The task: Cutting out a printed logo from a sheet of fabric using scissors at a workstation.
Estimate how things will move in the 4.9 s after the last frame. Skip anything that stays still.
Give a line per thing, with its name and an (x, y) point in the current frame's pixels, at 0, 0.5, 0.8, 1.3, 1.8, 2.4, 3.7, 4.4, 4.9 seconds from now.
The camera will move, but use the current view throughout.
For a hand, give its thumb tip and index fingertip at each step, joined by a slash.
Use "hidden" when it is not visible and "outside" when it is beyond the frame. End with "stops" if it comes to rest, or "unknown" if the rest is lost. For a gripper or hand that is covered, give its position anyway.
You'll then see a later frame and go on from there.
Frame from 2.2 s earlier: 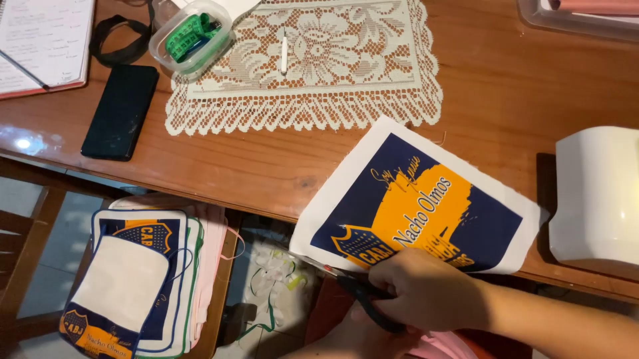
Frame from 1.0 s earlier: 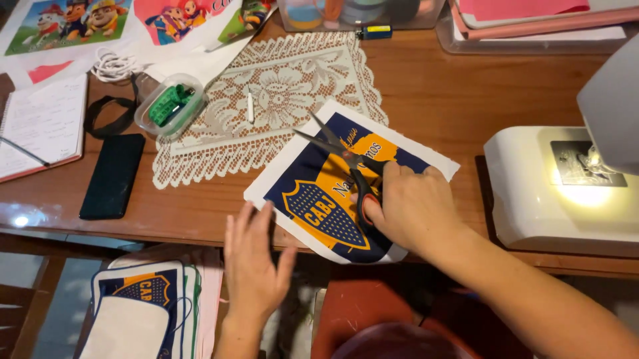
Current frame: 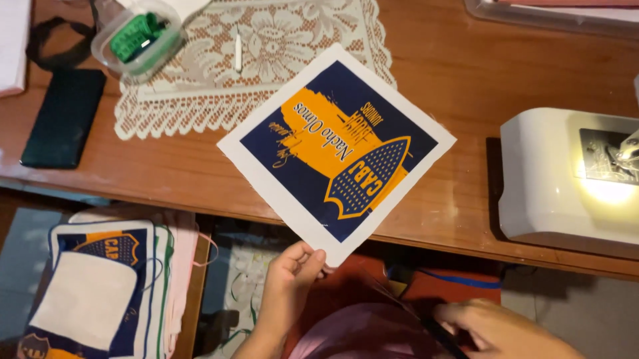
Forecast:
black-handled scissors: (419, 317) (379, 298) (379, 300) (380, 303) (386, 307) (379, 300) (370, 296) (368, 293) (364, 291)
navy and yellow printed logo fabric square: (335, 152) (337, 153) (337, 153) (337, 154) (339, 157) (340, 159) (341, 169) stops
left hand: (323, 253)/(328, 263) (334, 263)/(338, 268) (334, 263)/(339, 269) (338, 265)/(340, 272) (343, 270)/(345, 277) (350, 275)/(347, 288) (344, 280)/(344, 288) (336, 275)/(336, 282) (324, 269)/(325, 273)
right hand: (430, 353)/(454, 343) (372, 336)/(407, 333) (367, 334)/(407, 336) (372, 338)/(399, 340) (393, 348)/(413, 346) (373, 339)/(417, 330) (372, 332)/(411, 325) (365, 334)/(401, 327) (358, 329)/(397, 326)

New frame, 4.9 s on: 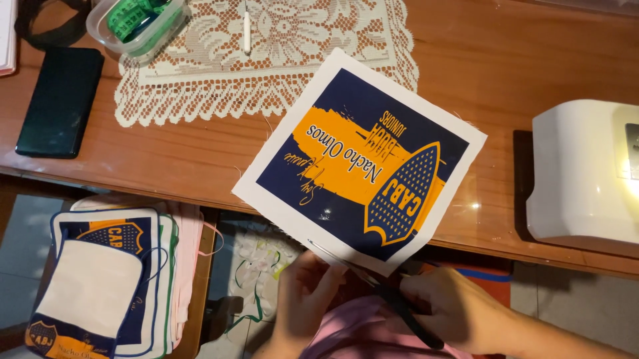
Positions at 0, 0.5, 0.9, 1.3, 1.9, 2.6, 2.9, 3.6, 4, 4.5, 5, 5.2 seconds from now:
black-handled scissors: (381, 289) (376, 287) (368, 284) (361, 282) (355, 278) (346, 276) (339, 275) (324, 269) (317, 266) (308, 262) (299, 260) (296, 260)
navy and yellow printed logo fabric square: (361, 164) (361, 165) (361, 167) (363, 169) (363, 169) (362, 172) (365, 173) (361, 173) stops
left hand: (341, 266)/(342, 270) (344, 268)/(348, 277) (344, 271)/(348, 278) (333, 265)/(340, 272) (334, 269)/(338, 276) (311, 260)/(316, 275) (316, 263)/(316, 275) (314, 265)/(316, 275) (316, 267)/(318, 269) (316, 268)/(321, 263) (319, 275)/(323, 257) (323, 280)/(325, 266)
right hand: (376, 329)/(416, 325) (378, 325)/(427, 314) (375, 320)/(426, 308) (362, 323)/(413, 305) (364, 311)/(405, 303) (354, 308)/(399, 298) (342, 308)/(392, 295) (332, 306)/(379, 293) (326, 303)/(367, 292) (316, 297)/(359, 285) (322, 277)/(349, 275) (305, 291)/(346, 275)

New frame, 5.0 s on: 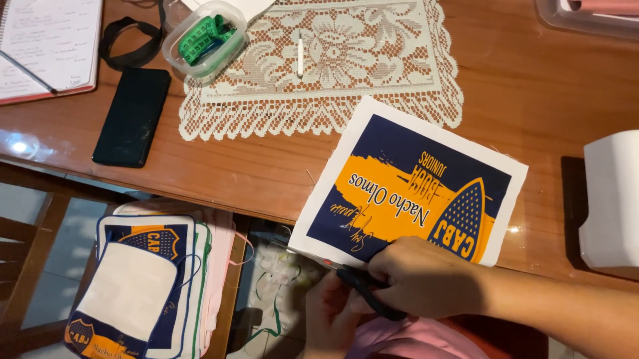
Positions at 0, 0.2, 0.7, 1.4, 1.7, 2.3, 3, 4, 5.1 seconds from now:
black-handled scissors: (348, 275) (346, 275) (402, 212) (443, 191) (470, 335) (431, 321) (437, 324) (439, 322) (440, 319)
navy and yellow printed logo fabric square: (407, 195) (409, 196) (408, 190) (408, 156) (413, 156) (418, 157) (418, 162) (417, 171) (419, 181)
left hand: (368, 291)/(369, 274) (370, 297)/(370, 283) (283, 256)/(281, 239) (360, 255)/(365, 257) (369, 256)/(372, 259) (388, 267)/(389, 275) (396, 277)/(398, 283) (407, 284)/(405, 303) (412, 302)/(402, 312)
right hand: (372, 294)/(399, 294) (355, 306)/(396, 293) (407, 250)/(443, 238) (431, 237)/(446, 214) outside (428, 351)/(427, 344) (437, 358)/(439, 356) (430, 358)/outside (428, 354)/outside

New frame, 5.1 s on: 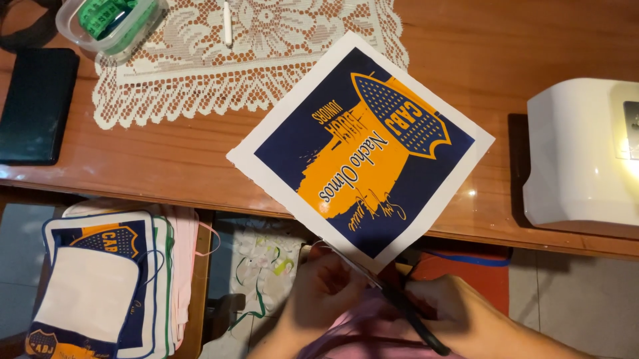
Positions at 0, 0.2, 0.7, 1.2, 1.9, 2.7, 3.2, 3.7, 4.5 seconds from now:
black-handled scissors: (387, 291) (386, 290) (383, 288) (383, 289) (381, 286) (378, 287) (376, 285) (368, 280) (358, 275)
navy and yellow printed logo fabric square: (362, 152) (363, 153) (363, 156) (365, 159) (367, 162) (365, 163) (369, 166) (370, 167) (373, 170)
left hand: (363, 277)/(353, 288) (347, 262)/(346, 264) (350, 267)/(344, 276) (353, 274)/(352, 280) (361, 281)/(364, 283) (329, 259)/(324, 271) (336, 264)/(331, 274) (338, 267)/(332, 275) (341, 272)/(340, 277)
right hand: (375, 328)/(419, 329) (378, 327)/(411, 333) (372, 328)/(412, 327) (367, 328)/(423, 322) (376, 321)/(419, 320) (367, 319)/(404, 321) (366, 314)/(410, 316) (369, 316)/(419, 304) (361, 312)/(411, 298)

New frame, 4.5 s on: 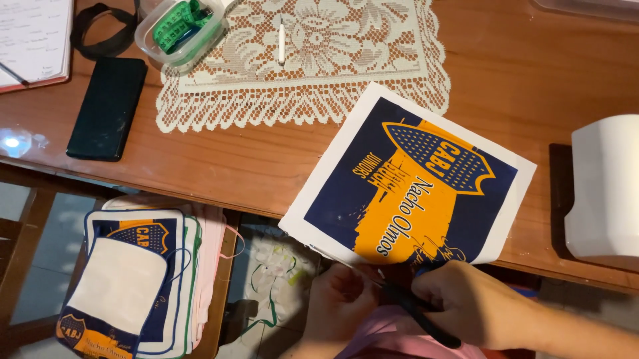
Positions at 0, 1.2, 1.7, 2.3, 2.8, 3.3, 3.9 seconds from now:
black-handled scissors: (391, 290) (374, 282) (365, 279) (349, 272) (343, 273) (338, 275) (392, 136)
navy and yellow printed logo fabric square: (409, 187) (410, 189) (409, 190) (407, 191) (407, 195) (401, 193) (403, 139)
left hand: (372, 286)/(371, 291) (389, 290)/(387, 286) (388, 291)/(386, 280) (395, 294)/(404, 292) (394, 297)/(397, 289) (350, 279)/(351, 273) (322, 235)/(339, 231)
right hand: (393, 328)/(446, 319) (383, 317)/(427, 312) (372, 311)/(419, 304) (359, 308)/(402, 296) (362, 305)/(388, 290) (370, 304)/(389, 291) (418, 172)/(433, 136)

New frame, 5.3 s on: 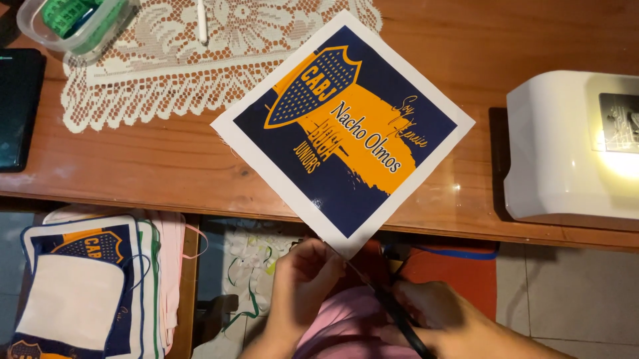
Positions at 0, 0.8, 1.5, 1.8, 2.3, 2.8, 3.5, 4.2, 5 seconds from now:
black-handled scissors: (382, 295) (389, 298) (381, 295) (377, 293) (380, 296) (377, 294) (376, 291) (373, 288) (364, 292)
navy and yellow printed logo fabric square: (344, 133) (346, 133) (347, 143) (349, 147) (349, 154) (351, 158) (354, 160) (356, 164) (360, 169)
left hand: (340, 259)/(340, 269) (344, 257)/(344, 277) (351, 270)/(345, 287) (355, 277)/(340, 294) (359, 287)/(359, 290) (355, 291)/(354, 295) (356, 292)/(356, 292) (361, 294)/(363, 282) (377, 294)/(380, 292)
right hand: (372, 333)/(397, 321) (379, 333)/(413, 329) (382, 329)/(412, 329) (361, 330)/(394, 334) (355, 334)/(350, 330) (370, 334)/(353, 323) (357, 329)/(397, 331) (358, 327)/(404, 325) (352, 329)/(400, 325)

